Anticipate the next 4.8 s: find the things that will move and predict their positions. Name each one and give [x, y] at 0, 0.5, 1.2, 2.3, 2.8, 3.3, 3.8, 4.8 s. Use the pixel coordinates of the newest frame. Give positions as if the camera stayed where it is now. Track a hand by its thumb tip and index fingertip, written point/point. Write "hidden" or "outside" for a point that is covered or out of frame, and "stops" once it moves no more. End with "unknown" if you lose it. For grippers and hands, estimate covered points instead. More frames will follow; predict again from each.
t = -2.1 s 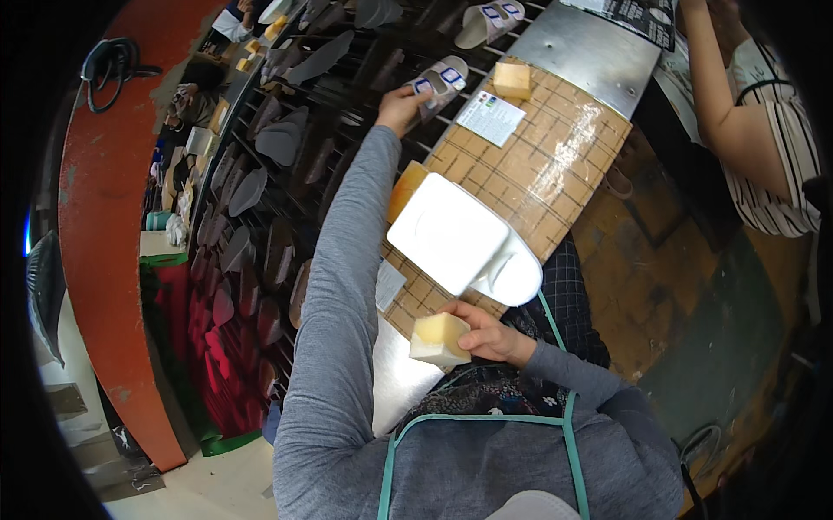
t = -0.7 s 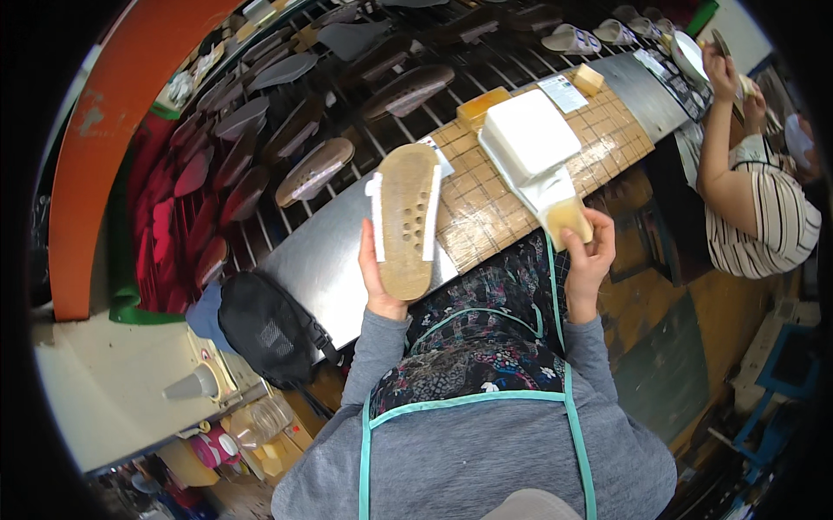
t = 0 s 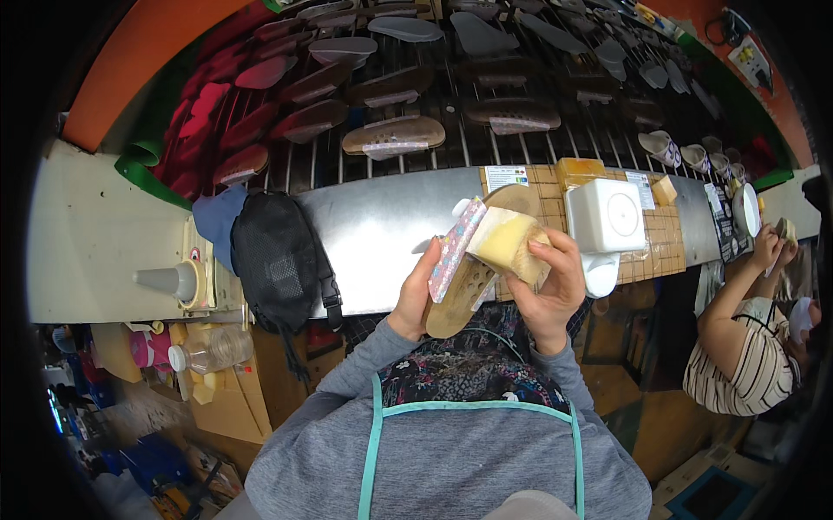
yellow sponge block: [509, 244] [499, 249] [508, 266] [491, 250] [502, 237] [605, 306] [612, 286] [515, 246]
pastel two-strap sandal with tan sole: [474, 260] [478, 256] [486, 153] [424, 171] [468, 167] [479, 171] [434, 196] [475, 268]
left hand: [431, 238]/[473, 234] [439, 228]/[480, 219] [436, 177]/[481, 155] [371, 178]/[413, 153] [408, 169]/[454, 152] [376, 193]/[423, 138] [428, 187]/[446, 151] [482, 194]/[501, 217]
right hand: [507, 273]/[526, 244] [504, 277]/[511, 248] [505, 293]/[532, 258] [476, 267]/[503, 240] [492, 260]/[519, 231] [594, 314]/[614, 299] [602, 297]/[623, 278] [517, 273]/[529, 243]

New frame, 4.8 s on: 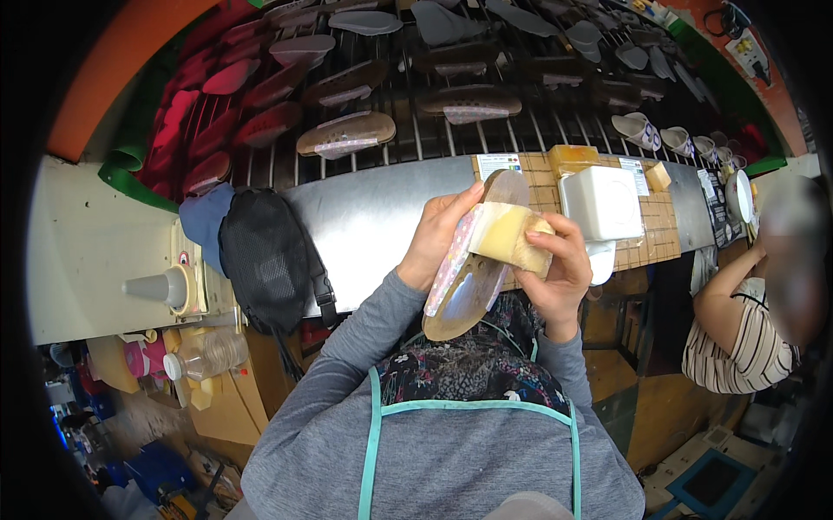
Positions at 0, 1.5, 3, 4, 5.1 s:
yellow sponge block: [512, 237] [494, 257] [530, 224] [520, 250] [510, 247]
pastel two-strap sandal with tan sole: [471, 260] [450, 163] [494, 199] [520, 93] hidden
left hand: [476, 184]/[496, 207] [394, 112]/[431, 117] [475, 140]/[495, 160] [504, 83]/[505, 84] [613, 124]/[606, 121]
right hand: [514, 263]/[526, 233] [489, 275]/[515, 248] [519, 246]/[538, 213] [526, 263]/[525, 235] [518, 260]/[516, 230]

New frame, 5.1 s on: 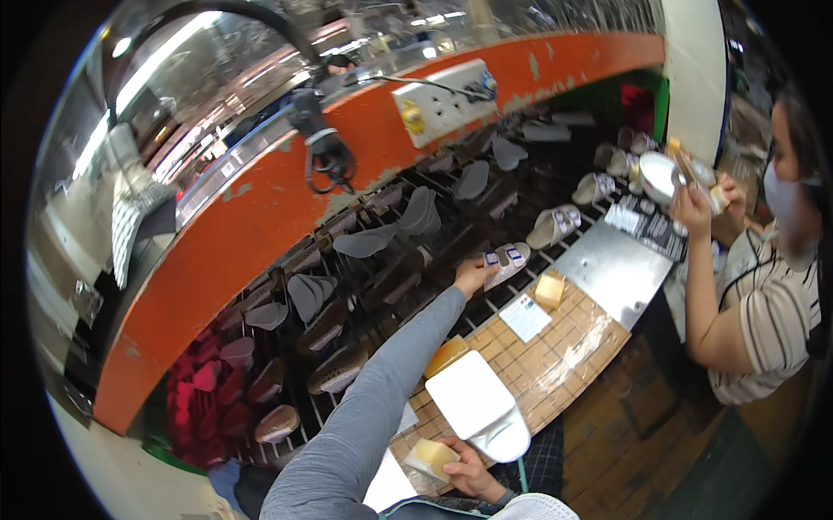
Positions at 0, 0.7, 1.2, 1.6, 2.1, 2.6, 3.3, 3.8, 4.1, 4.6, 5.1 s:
yellow sponge block: [433, 459] [467, 480] [533, 452] [452, 467] [371, 486] [371, 472] [381, 493] [367, 484] [357, 498] [371, 483] [415, 490]
pastel two-strap sandal with tan sole: [502, 264] [368, 460] [352, 459] [380, 475] [361, 494] [356, 493] [349, 454] [303, 442] [288, 448] [283, 457] [298, 443]
left hand: [498, 266]/[494, 267] [393, 470]/[388, 465] [331, 458]/[356, 441] [356, 469]/[388, 454] [341, 483]/[369, 463] [337, 481]/[368, 465] [329, 446]/[364, 431] [299, 450]/[324, 422] [286, 450]/[303, 427] [283, 459]/[294, 437] [285, 443]/[297, 424]
right hand: [443, 467]/[436, 442] [474, 489]/[486, 453] [534, 462]/[535, 448] [455, 486]/[472, 448] [387, 503]/[374, 485] [390, 486]/[373, 472] [400, 504]/[379, 493] [374, 500]/[378, 473] [371, 507]/[356, 494] [371, 490]/[369, 479] [423, 502]/[419, 487]

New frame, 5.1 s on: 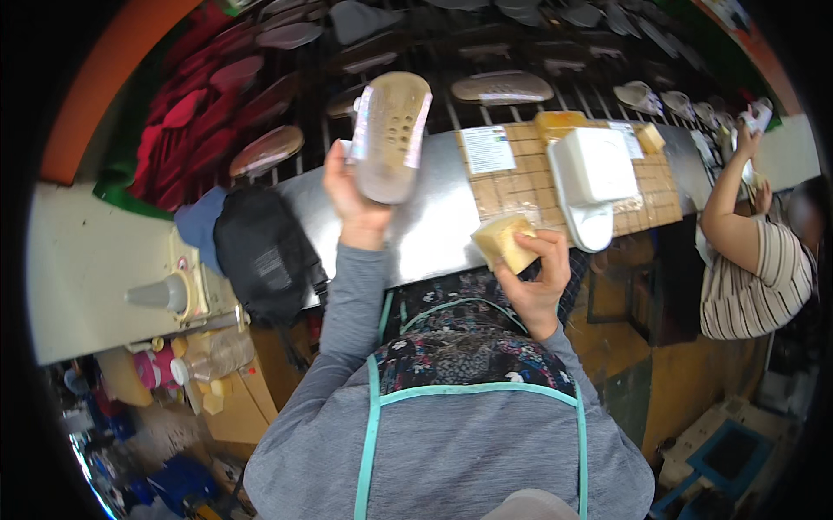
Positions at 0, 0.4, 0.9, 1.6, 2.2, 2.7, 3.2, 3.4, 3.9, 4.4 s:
yellow sponge block: [506, 243] [606, 259] [534, 240] [490, 208] [487, 237] [476, 238] [463, 208] [449, 236] [480, 225] [462, 228]
pastel two-strap sandal with tan sole: [389, 135] [449, 146] [475, 201] [450, 238] [471, 199] [442, 144] [410, 150] [385, 154] [376, 173] [372, 158]
left hand: [332, 147]/[362, 123] [342, 161]/[378, 126] [456, 129]/[494, 145] [446, 163]/[468, 186] [461, 129]/[478, 154] [393, 84]/[426, 98] [349, 103]/[386, 102] [315, 118]/[355, 103] [304, 142]/[361, 111] [298, 127]/[345, 100]
right hand: [503, 263]/[520, 238] [597, 267]/[616, 256] [539, 268]/[561, 233] [498, 234]/[499, 202] [494, 260]/[492, 232] [485, 266]/[486, 232] [467, 241]/[479, 203] [452, 258]/[463, 225] [469, 236]/[496, 212] [454, 251]/[473, 222]

